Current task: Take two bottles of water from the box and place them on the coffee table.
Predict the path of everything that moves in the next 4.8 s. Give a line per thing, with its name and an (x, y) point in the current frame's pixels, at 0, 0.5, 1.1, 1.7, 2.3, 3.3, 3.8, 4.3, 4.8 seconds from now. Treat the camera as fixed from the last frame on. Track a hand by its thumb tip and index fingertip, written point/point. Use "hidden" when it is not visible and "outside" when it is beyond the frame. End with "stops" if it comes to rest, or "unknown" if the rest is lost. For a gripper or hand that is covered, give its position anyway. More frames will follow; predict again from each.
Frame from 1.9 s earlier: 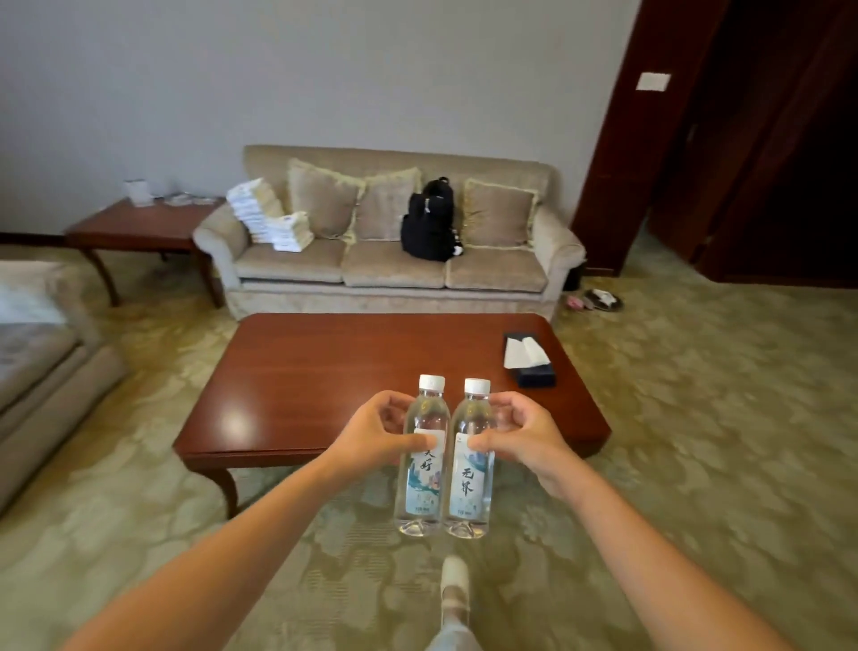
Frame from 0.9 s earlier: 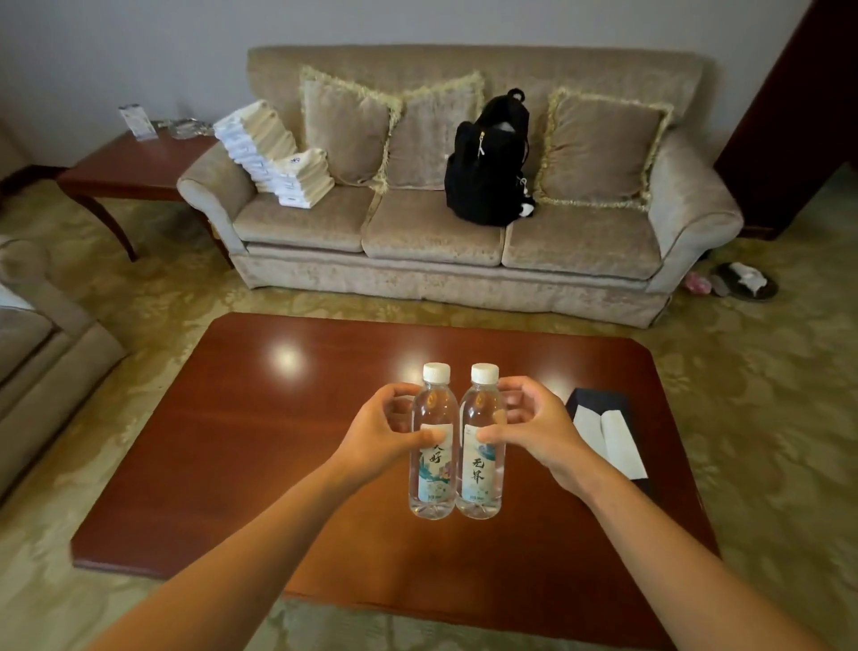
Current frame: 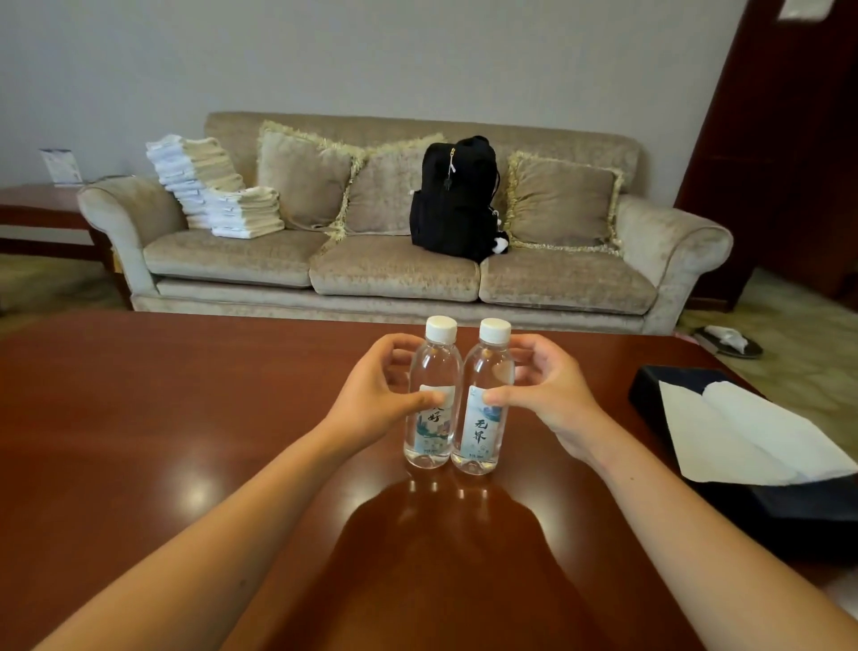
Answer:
left hand: (444, 400)/(425, 348) (442, 402)/(425, 350) (445, 430)/(408, 357) (433, 540)/(412, 489) (426, 543)/(407, 499) unknown
right hand: (484, 402)/(496, 346) (484, 403)/(495, 350) (460, 437)/(506, 350) (467, 542)/(484, 492) (470, 548)/(488, 507) unknown

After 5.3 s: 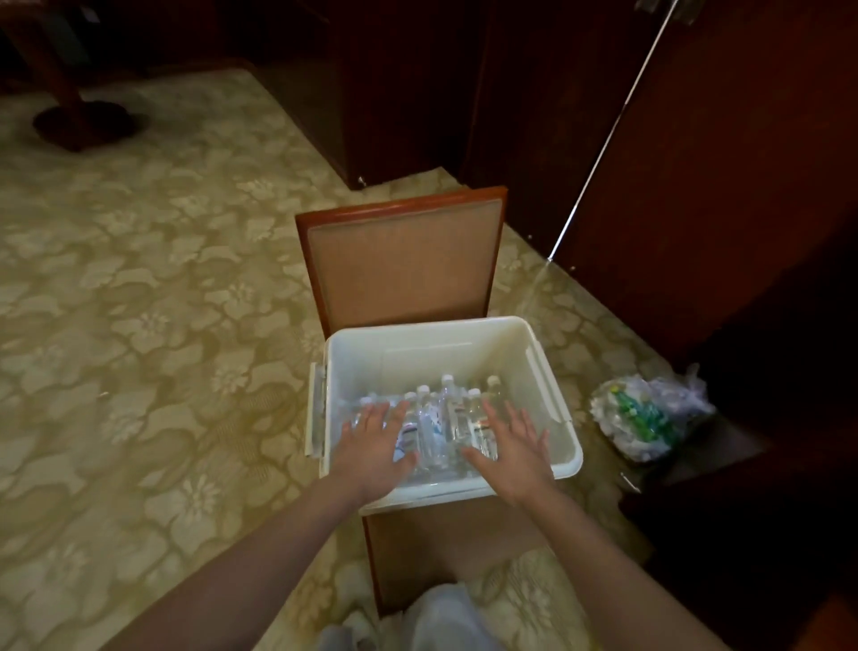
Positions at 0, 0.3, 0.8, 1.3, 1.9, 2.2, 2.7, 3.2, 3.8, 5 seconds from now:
clear water bottle with white cap: (429, 427) (429, 427) (429, 427) (430, 426) (422, 427) (412, 420) (283, 473) outside hidden hidden
clear water bottle with white cap: (453, 409) (453, 409) (453, 409) (451, 406) (446, 408) (438, 392) (317, 427) outside hidden hidden
left hand: (418, 446)/(404, 396) (422, 419)/(401, 385) (431, 412)/(418, 397) (444, 411)/(420, 404) (433, 415)/(410, 400) (419, 416)/(399, 393) (287, 458)/(242, 430) outside unknown
right hand: (464, 443)/(485, 394) (459, 405)/(471, 371) (449, 396)/(458, 378) (440, 396)/(457, 395) (435, 400)/(439, 385) (434, 394)/(430, 371) (302, 430)/(284, 404) outside unknown

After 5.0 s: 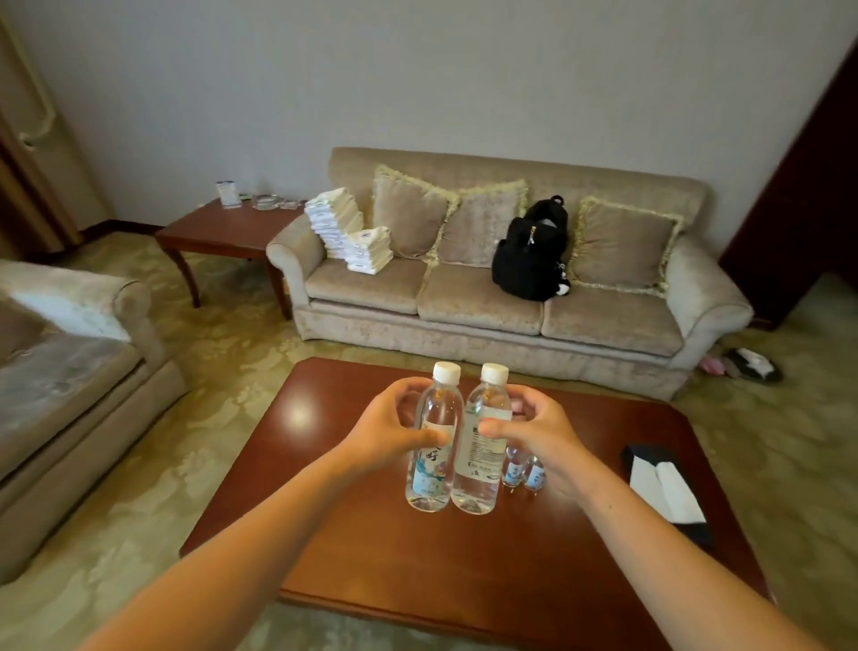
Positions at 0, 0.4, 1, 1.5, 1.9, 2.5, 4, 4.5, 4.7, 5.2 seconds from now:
clear water bottle with white cap: (434, 439) (432, 443) (442, 448) (444, 451) (443, 453) (443, 453) (468, 452) stops
clear water bottle with white cap: (481, 440) (465, 447) (467, 452) (468, 456) (466, 461) (471, 461) (490, 458) stops
left hand: (443, 439)/(435, 388) (437, 450)/(432, 411) (444, 460)/(439, 432) (448, 461)/(443, 434) (446, 454)/(444, 431) (445, 450)/(448, 431) (473, 454)/(472, 432) (474, 452)/(474, 430) (472, 457)/(468, 426) (458, 515)/(454, 482)
right hand: (480, 433)/(491, 394) (458, 448)/(471, 418) (457, 459)/(473, 434) (458, 461)/(474, 441) (465, 450)/(463, 424) (464, 443)/(480, 438) (489, 443)/(489, 438) (490, 443)/(491, 428) (489, 446)/(499, 418) (472, 521)/(485, 493)

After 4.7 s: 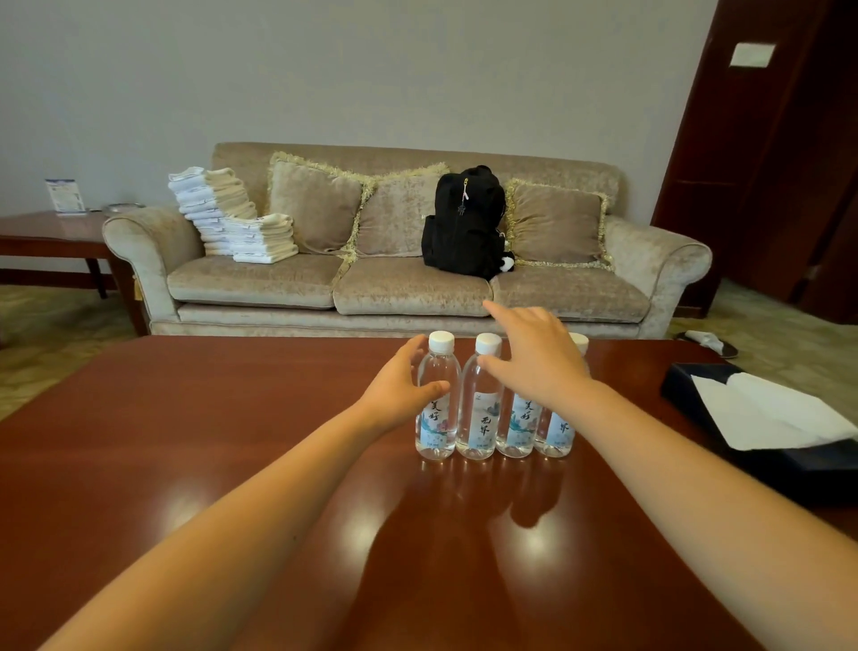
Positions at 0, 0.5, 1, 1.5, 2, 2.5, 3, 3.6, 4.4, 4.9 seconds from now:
left hand: (447, 384)/(430, 334) (436, 511)/(416, 442) (427, 542)/(405, 496) (423, 544)/(404, 497) (421, 542)/(400, 502) (480, 576)/(439, 503) unknown
right hand: (478, 352)/(485, 299) (468, 518)/(484, 454) (471, 538)/(486, 497) (472, 536)/(486, 496) (474, 540)/(491, 500) (559, 605)/(571, 514) unknown

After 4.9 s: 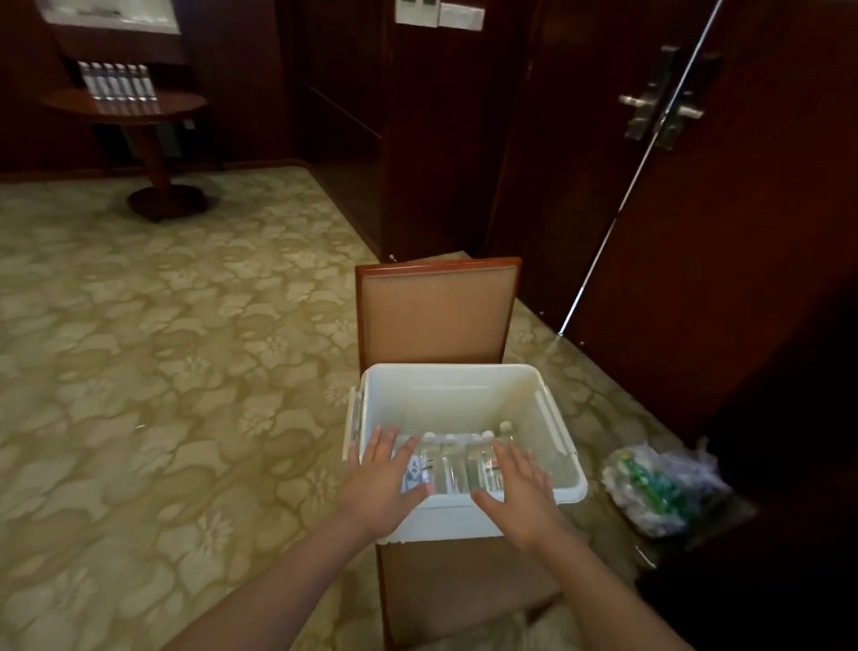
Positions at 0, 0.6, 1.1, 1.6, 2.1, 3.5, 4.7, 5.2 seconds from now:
clear water bottle with white cap: (488, 464) (488, 464) (488, 464) (495, 473) (491, 473) (461, 486) (409, 425) (260, 569)
clear water bottle with white cap: (508, 440) (508, 440) (508, 440) (508, 440) (508, 440) (509, 461) (453, 406) (362, 517)
left hand: (432, 476)/(417, 427) (458, 446)/(442, 414) (479, 449)/(466, 434) (483, 471)/(477, 457) (499, 459)/(481, 456) (453, 452)/(461, 464) (403, 385)/(409, 399) (245, 506)/(234, 525)
right hand: (475, 483)/(497, 435) (488, 452)/(499, 415) (492, 437)/(485, 421) (486, 434)/(479, 436) (471, 435)/(484, 443) (488, 450)/(481, 449) (438, 399)/(436, 390) (302, 458)/(303, 449)

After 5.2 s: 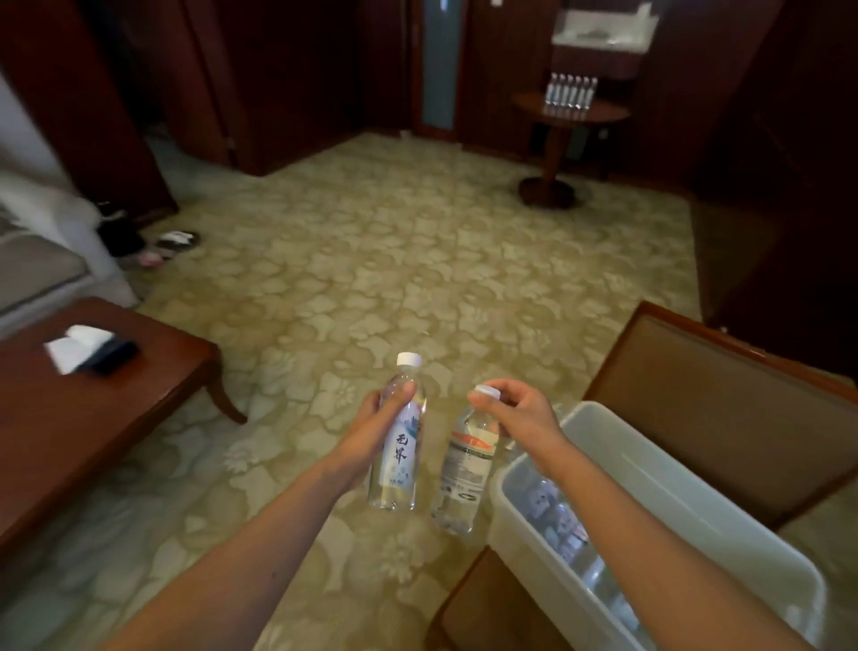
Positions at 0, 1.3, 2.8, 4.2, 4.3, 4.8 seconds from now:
clear water bottle with white cap: (398, 434) outside outside outside stops
clear water bottle with white cap: (466, 460) outside outside outside outside outside
left hand: (416, 387)/(408, 400) outside outside outside outside outside
right hand: (469, 396)/(476, 393) outside outside outside outside outside

